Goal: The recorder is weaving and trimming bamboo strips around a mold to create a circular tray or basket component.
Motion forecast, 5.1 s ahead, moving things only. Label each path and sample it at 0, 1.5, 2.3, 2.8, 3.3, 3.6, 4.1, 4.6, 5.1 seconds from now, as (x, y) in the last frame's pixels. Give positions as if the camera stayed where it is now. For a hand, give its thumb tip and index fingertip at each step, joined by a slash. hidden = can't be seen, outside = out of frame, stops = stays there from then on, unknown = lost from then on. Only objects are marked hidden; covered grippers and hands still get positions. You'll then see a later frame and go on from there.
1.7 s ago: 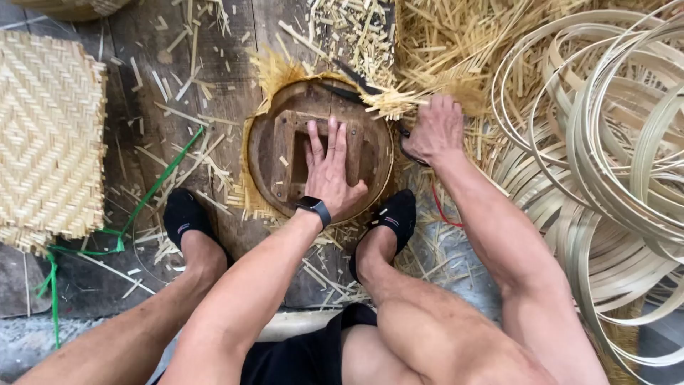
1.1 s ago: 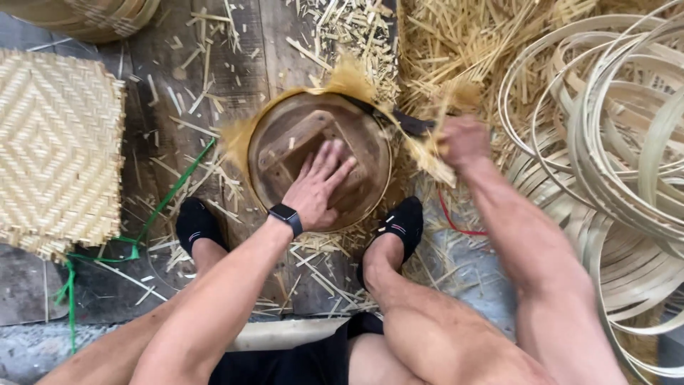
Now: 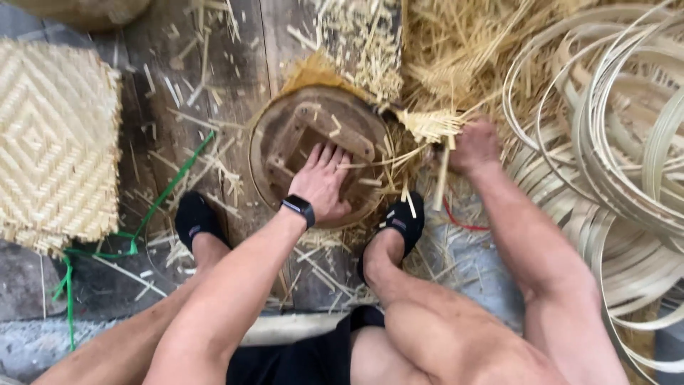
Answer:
black metal scissors: (419, 130) (423, 125) (450, 91) stops
round wooden mold: (320, 156) (318, 162) (329, 158) (329, 155) (329, 148) (325, 151) (324, 157) (315, 108) (311, 127)
round woven bamboo tray with rim: (320, 156) (318, 162) (327, 158) (326, 157) (328, 149) (325, 151) (327, 156) (318, 107) (316, 123)
left hand: (346, 199)/(345, 146) (350, 209)/(348, 142) (369, 78)/(369, 75) (386, 117)/(372, 114) (322, 52)/(301, 77) (279, 103)/(270, 95) (261, 162)/(258, 162) (282, 175)/(277, 177) (281, 163)/(270, 168)
right hand: (452, 131)/(458, 140) (440, 144)/(460, 138) (431, 140)/(446, 134) (414, 164)/(423, 163) (393, 173)/(397, 174) (391, 175)/(393, 172) (392, 177)/(394, 170) (382, 151)/(385, 152) (316, 192)/(334, 158)

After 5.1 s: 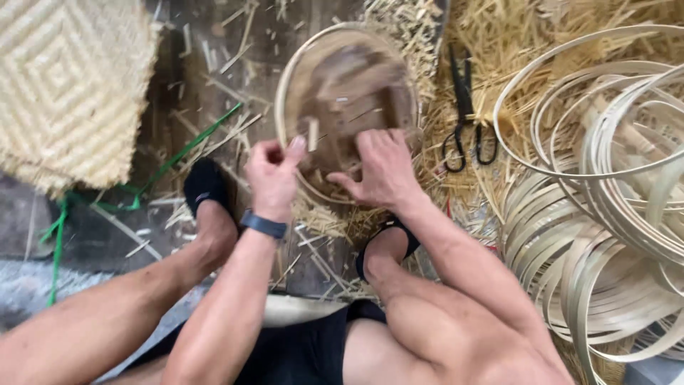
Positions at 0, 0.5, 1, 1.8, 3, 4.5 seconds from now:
round wooden mold: (353, 112) (428, 127) (369, 138) (326, 132) (326, 132) hidden
woven bamboo mat: (56, 75) (56, 75) (56, 75) (76, 82) (170, 72) (335, 110)
left hand: (303, 148)/(288, 152) (307, 179)/(306, 164) (282, 96)/(301, 104) (92, 99)/(88, 99) (66, 115)/(36, 80) (263, 123)/(245, 115)
right hand: (337, 177)/(362, 148) (462, 165)/(447, 134) (468, 124)/(425, 101) (415, 156)/(403, 161) (445, 134)/(455, 84) (329, 166)/(333, 125)

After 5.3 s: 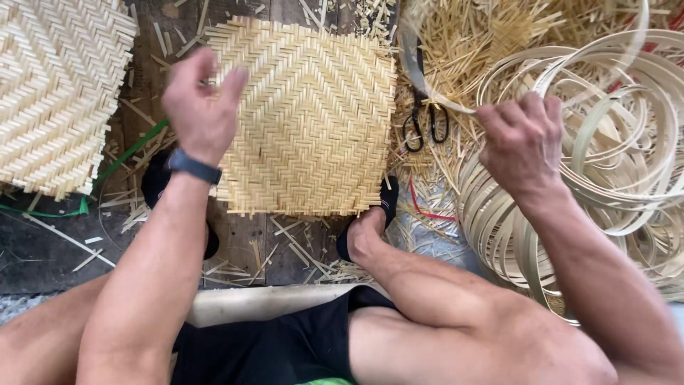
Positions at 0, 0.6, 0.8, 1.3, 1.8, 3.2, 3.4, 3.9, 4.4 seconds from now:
woven bamboo mat: (305, 120) (305, 120) (305, 120) (305, 120) (305, 120) (305, 120) (305, 120) (305, 120) (319, 129)
thin bamboo hoop: (524, 32) (313, 88) (306, 104) (288, 70) (300, 94) (306, 126) (306, 128) (310, 127) (316, 129)
left hand: (240, 74)/(212, 51) (179, 62)/(207, 76) (183, 52)/(201, 70) (165, 75)/(197, 93) (172, 70)/(205, 94) (226, 120)/(222, 116) (229, 118)/(224, 117) (229, 120)/(223, 116) (321, 55)/(313, 57)
right hand: (494, 118)/(481, 116) (461, 50)/(451, 16) (432, 69)/(417, 51) (408, 101)/(383, 123) (433, 103)/(387, 99) (386, 117)/(386, 115) (387, 117)/(388, 115) (388, 116)/(389, 113) (294, 193)/(300, 153)

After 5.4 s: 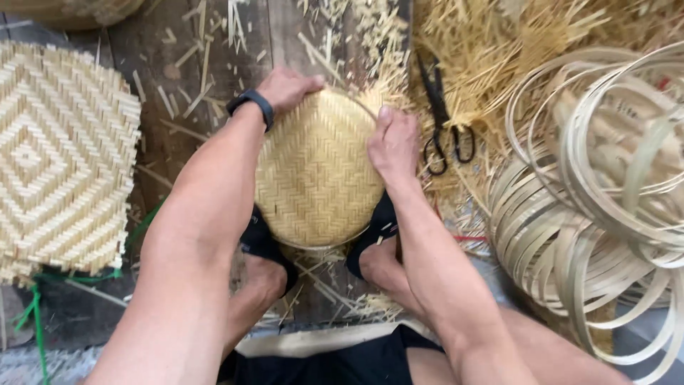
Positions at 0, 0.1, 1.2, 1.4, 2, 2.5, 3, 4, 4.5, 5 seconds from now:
black metal scissors: (440, 115) (440, 115) (440, 115) (440, 115) (440, 115) (440, 115) (440, 115) (440, 115) (432, 186) (405, 184)
round wooden mold: hidden hidden hidden hidden hidden (325, 147) (313, 170) (283, 170) (286, 162) (299, 174)
woven bamboo mat: (321, 168) (317, 159) (310, 170) (314, 172) (310, 179) (321, 158) (310, 176) (289, 175) (294, 164) (305, 178)
thin bamboo hoop: (321, 168) (317, 159) (312, 165) (316, 165) (311, 167) (322, 147) (313, 170) (283, 170) (286, 162) (299, 174)
left hand: (320, 75)/(310, 89) (322, 73)/(310, 88) (248, 98)/(250, 130) (251, 95)/(250, 125) (215, 129)/(229, 142) (157, 124)/(213, 123) (310, 183)/(258, 161) (338, 180)/(308, 138) (323, 195)/(325, 140) (335, 202)/(343, 153)
right hand: (372, 102)/(371, 111) (380, 100)/(377, 119) (283, 240)/(274, 197) (283, 244)/(270, 220) (385, 149)/(385, 146) (435, 119)/(398, 117) (312, 150)/(316, 109) (420, 179)/(439, 158) (410, 207)/(426, 208) (409, 193)/(420, 200)

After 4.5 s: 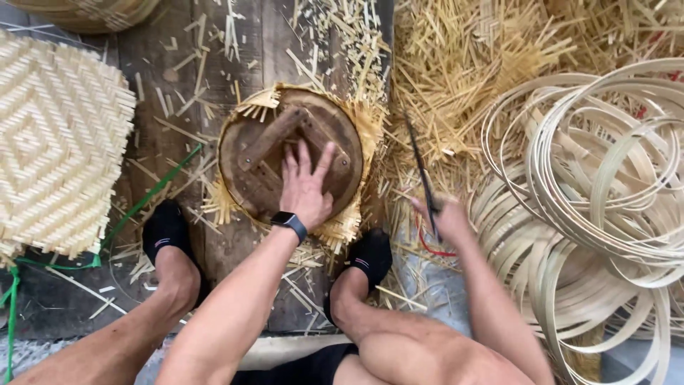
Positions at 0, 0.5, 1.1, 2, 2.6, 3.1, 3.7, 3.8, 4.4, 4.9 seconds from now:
black metal scissors: (425, 182) (400, 184) (394, 155) (404, 152) (389, 138) (386, 147) (386, 142) (402, 154) (407, 159) (401, 156)
round wooden mold: (291, 158) (303, 170) (314, 176) (313, 176) (316, 174) (308, 184) (308, 176) stops
woven bamboo mat: (294, 158) (305, 170) (314, 176) (313, 176) (316, 174) (306, 184) (308, 176) stops
thin bamboo hoop: (291, 158) (303, 170) (314, 176) (313, 176) (316, 174) (308, 184) (308, 176) stops
left hand: (325, 191)/(327, 138) (337, 198)/(345, 151) (332, 212)/(355, 167) (358, 212)/(335, 166) (331, 232)/(342, 183) (355, 190)/(305, 150) (339, 216)/(327, 154) (332, 223)/(335, 162) (351, 198)/(316, 162) (343, 217)/(323, 166)
right hand: (411, 205)/(428, 208) (412, 192)/(423, 199) (410, 168)/(423, 161) (410, 171)/(428, 164) (399, 155)/(419, 150) (402, 170)/(414, 161) (404, 159)/(416, 162) (419, 161)/(430, 169) (420, 169)/(428, 167) (409, 171)/(420, 168)

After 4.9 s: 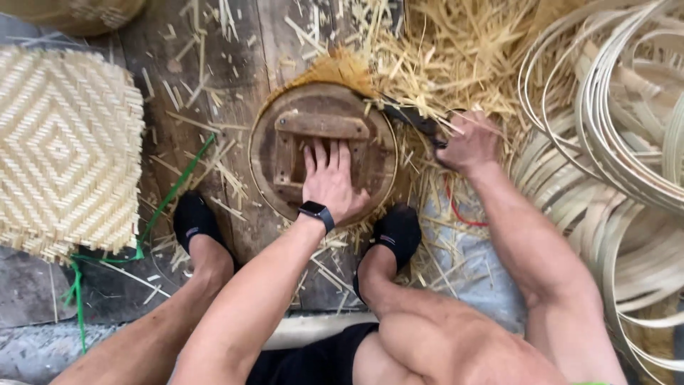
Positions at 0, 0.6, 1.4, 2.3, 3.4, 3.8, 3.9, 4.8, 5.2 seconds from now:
black metal scissors: (417, 121) (397, 109) (434, 108) (404, 111) (475, 102) stops
round wooden mold: (323, 153) (330, 154) (324, 153) (332, 165) (335, 166) (338, 164) (338, 171) (335, 155) (345, 148)
woven bamboo mat: (323, 153) (330, 154) (324, 153) (332, 165) (335, 166) (338, 164) (338, 171) (335, 155) (345, 148)
thin bamboo hoop: (323, 153) (330, 154) (324, 153) (332, 165) (332, 166) (338, 164) (338, 171) (335, 155) (345, 148)
left hand: (364, 191)/(338, 138) (350, 209)/(351, 154) (320, 206)/(349, 176) (340, 232)/(346, 197) (387, 121)/(374, 114) (320, 104)/(312, 110) (298, 118)/(292, 114) (279, 195)/(279, 194) (306, 202)/(300, 204)
right hand: (437, 135)/(449, 131) (422, 122)/(437, 118) (454, 127)/(466, 123) (430, 119)/(447, 116) (398, 167)/(403, 166) (426, 194)/(433, 199) (442, 202)/(457, 216) (404, 181)/(408, 176) (406, 179)/(409, 182)

